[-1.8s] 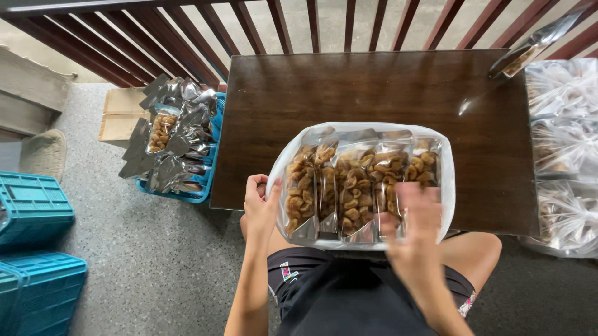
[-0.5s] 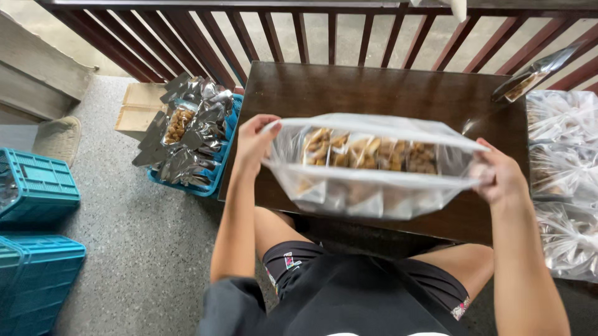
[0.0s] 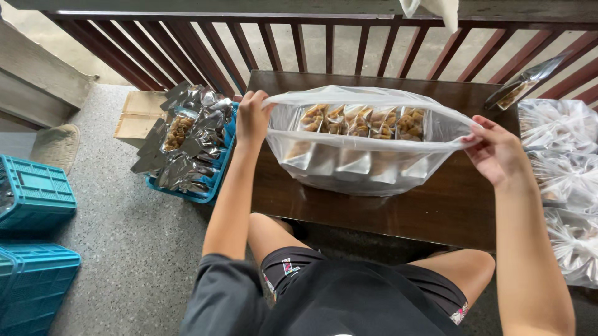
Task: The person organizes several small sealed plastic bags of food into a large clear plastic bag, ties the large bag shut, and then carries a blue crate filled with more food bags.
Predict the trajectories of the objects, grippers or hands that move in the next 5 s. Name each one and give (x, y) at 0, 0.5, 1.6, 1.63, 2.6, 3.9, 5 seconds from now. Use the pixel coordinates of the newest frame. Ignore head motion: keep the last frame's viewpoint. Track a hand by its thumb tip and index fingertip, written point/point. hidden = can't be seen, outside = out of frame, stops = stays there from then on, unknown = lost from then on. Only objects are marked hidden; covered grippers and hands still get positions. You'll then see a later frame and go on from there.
large clear plastic bag of snack pouches: (363, 139) (364, 140) (376, 145) (378, 145) (377, 156) (379, 158) (375, 166)
left hand: (273, 103)/(265, 99) (270, 127)/(268, 126) (267, 132)/(258, 135) (267, 137)/(257, 140) (206, 126)/(199, 121) (324, 111)/(326, 89) (353, 149)/(358, 139)
right hand: (473, 128)/(475, 119) (459, 145)/(460, 147) (506, 153)/(519, 169) (507, 155)/(518, 169) unknown

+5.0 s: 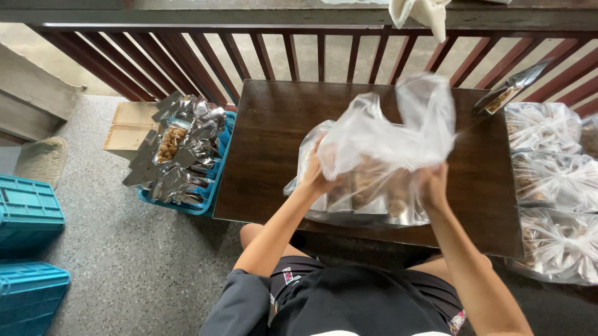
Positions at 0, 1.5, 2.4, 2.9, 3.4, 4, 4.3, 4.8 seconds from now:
large clear plastic bag of snack pouches: (369, 170) (373, 166) (374, 174) (371, 175) (365, 175) (366, 176) (363, 181) (369, 179)
left hand: (347, 154)/(352, 143) (341, 201)/(333, 149) (352, 137)/(366, 127) (352, 182)/(364, 149) (348, 147)/(352, 137) (329, 134)/(351, 139) (325, 134)/(351, 145) (343, 166)/(365, 149)
right hand: (426, 152)/(430, 133) (461, 178)/(463, 169) (374, 173)/(376, 167) (374, 172)/(380, 158) (384, 180)/(380, 162) (430, 150)/(403, 146) (452, 160)/(397, 145) (416, 140)/(406, 147)

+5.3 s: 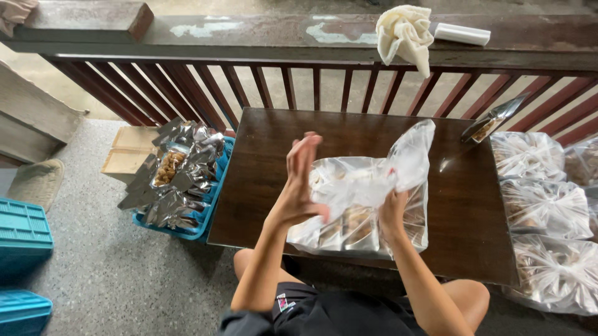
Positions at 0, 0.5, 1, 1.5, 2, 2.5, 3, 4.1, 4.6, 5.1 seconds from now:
left hand: (335, 217)/(333, 153) (344, 172)/(352, 181) (345, 169)/(347, 182) (345, 168)/(346, 185) (332, 158)/(343, 174) (359, 225)/(349, 163) (366, 181)/(357, 175) (354, 176)/(352, 167) (364, 178)/(362, 172) (368, 173)/(366, 170)
right hand: (393, 174)/(382, 178) (394, 172)/(382, 188) (578, 248)/(579, 167) (403, 178)/(386, 165) (371, 188)/(377, 188) (388, 168)/(384, 185) (376, 184)/(374, 186) (363, 174)/(370, 195) (371, 191)/(364, 182) (370, 198)/(370, 186)

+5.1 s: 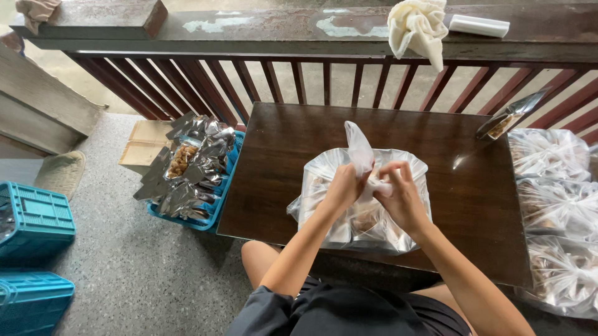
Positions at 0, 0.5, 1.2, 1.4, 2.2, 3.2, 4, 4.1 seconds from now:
left hand: (372, 168)/(371, 165) (370, 169)/(367, 184) (365, 192)/(364, 176) (375, 193)/(367, 169) (375, 178)/(378, 149) (357, 192)/(349, 183) stops
right hand: (374, 194)/(374, 181) (377, 185)/(377, 183) (399, 168)/(391, 174) (399, 156)/(391, 158) (367, 183)/(361, 179) (373, 171)/(364, 178) (355, 192)/(359, 188) (358, 189)/(358, 184)

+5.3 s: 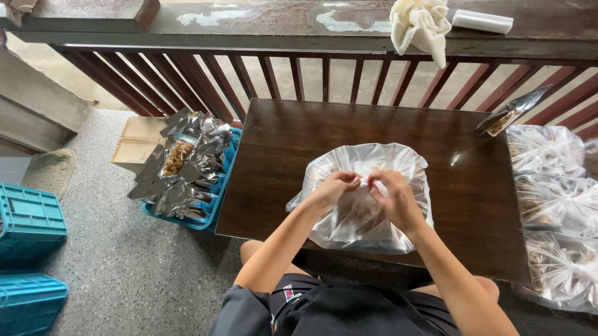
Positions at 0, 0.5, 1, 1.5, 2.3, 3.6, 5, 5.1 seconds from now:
large clear plastic bag of snack pouches: (366, 197) (366, 196) (368, 196) (366, 191) (366, 191) (377, 200) (499, 229) (504, 232)
left hand: (359, 181)/(364, 184) (361, 178)/(365, 183) (354, 183)/(357, 178) (354, 151)/(352, 157) (352, 147)/(352, 152) (320, 189)/(331, 186) (520, 143)/(517, 157) (522, 143)/(519, 157)
right hand: (370, 190)/(370, 181) (361, 191)/(372, 183) (364, 192)/(372, 185) (366, 192)/(370, 190) (366, 198)/(372, 196) (459, 221)/(435, 216) (537, 291)/(531, 286) (540, 290)/(535, 286)

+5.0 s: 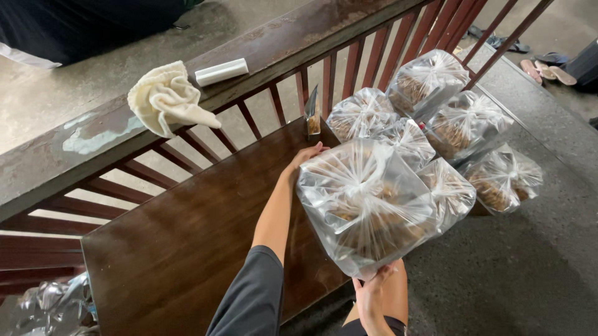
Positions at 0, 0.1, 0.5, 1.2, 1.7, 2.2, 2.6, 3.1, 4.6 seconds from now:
large clear plastic bag of snack pouches: (365, 203) (370, 203) (362, 186) (362, 186) (362, 186) (362, 186) (362, 186) (362, 186) hidden
cream cloth: (167, 99) (167, 99) (167, 99) (167, 99) (167, 99) (167, 99) (141, 137) (174, 253) outside
left hand: (321, 142)/(330, 150) (323, 140)/(332, 148) (285, 141)/(294, 144) (208, 312)/(211, 306) outside outside outside outside outside
right hand: (392, 266)/(394, 254) (392, 266)/(396, 254) (390, 266)/(405, 255) (268, 304)/(267, 302) (189, 243)/(188, 238) (157, 158)/(149, 137) (123, 184)/(122, 173) (182, 271)/(188, 255) outside

